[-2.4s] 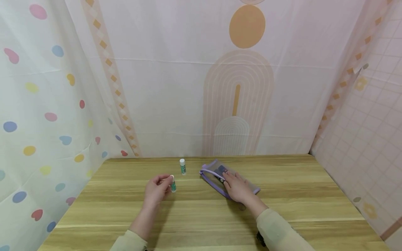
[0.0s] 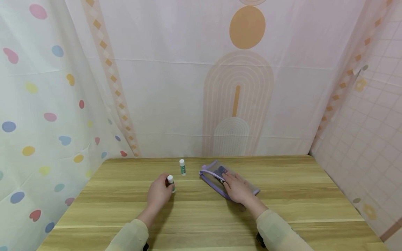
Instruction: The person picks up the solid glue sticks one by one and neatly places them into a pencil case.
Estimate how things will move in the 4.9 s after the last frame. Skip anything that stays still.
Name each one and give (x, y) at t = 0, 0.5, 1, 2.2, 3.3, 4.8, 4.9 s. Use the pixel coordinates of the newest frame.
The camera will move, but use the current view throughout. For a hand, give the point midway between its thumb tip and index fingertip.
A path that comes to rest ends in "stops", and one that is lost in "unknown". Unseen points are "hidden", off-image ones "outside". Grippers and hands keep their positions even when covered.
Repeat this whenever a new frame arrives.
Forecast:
green glue stick with white cap: (171, 183) (171, 183) (174, 184) (188, 186) (204, 184) (216, 183) (216, 184)
left hand: (163, 182) (164, 181) (166, 181) (180, 182) (194, 180) (206, 179) (206, 179)

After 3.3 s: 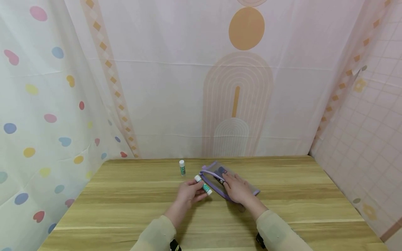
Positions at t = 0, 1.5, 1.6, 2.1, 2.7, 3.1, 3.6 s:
green glue stick with white cap: (203, 185) (216, 184) (216, 184) (217, 184) stops
left hand: (194, 181) (206, 180) stops

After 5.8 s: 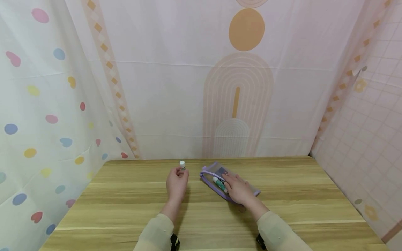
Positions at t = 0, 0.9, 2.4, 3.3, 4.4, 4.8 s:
green glue stick with white cap: (182, 168) (182, 168) (183, 169) (184, 170) (191, 178) hidden

